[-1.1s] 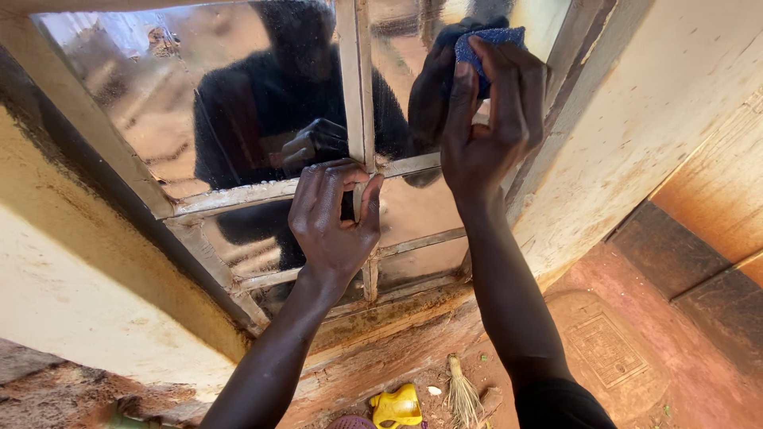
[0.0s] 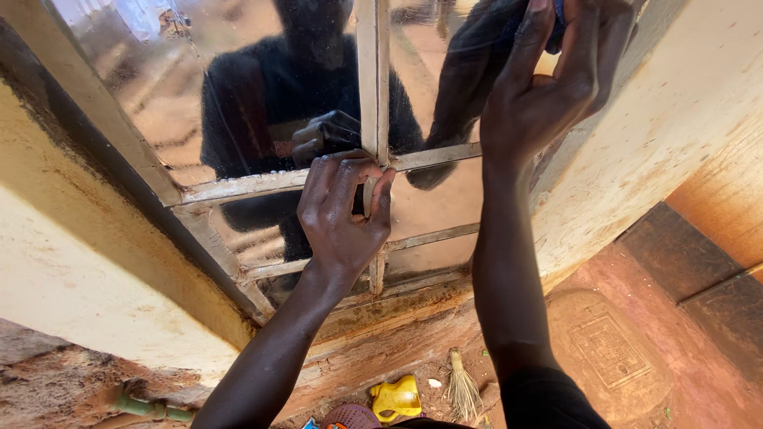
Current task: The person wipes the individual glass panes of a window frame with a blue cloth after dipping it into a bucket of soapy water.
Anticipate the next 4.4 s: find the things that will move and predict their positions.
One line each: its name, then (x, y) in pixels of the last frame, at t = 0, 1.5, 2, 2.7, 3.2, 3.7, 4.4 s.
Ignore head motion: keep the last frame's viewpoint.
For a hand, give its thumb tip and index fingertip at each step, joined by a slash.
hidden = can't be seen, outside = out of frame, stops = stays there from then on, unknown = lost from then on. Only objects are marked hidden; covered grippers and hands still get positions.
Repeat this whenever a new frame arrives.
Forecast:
blue cloth: (553, 12) (488, 74) (545, 55) (512, 126) (327, 145) (259, 162) (141, 115)
left hand: (389, 173)/(376, 173) (386, 171)/(375, 178) (389, 175)/(378, 180) (389, 173)/(378, 181) (302, 209)/(299, 203) (224, 231)/(229, 215) (213, 254)/(159, 225)
right hand: (538, 15)/outside (459, 95)/(464, 74) (523, 70)/(535, 47) (488, 128)/(500, 111) (315, 172)/(308, 148) (229, 187)/(247, 152) (133, 152)/(103, 122)

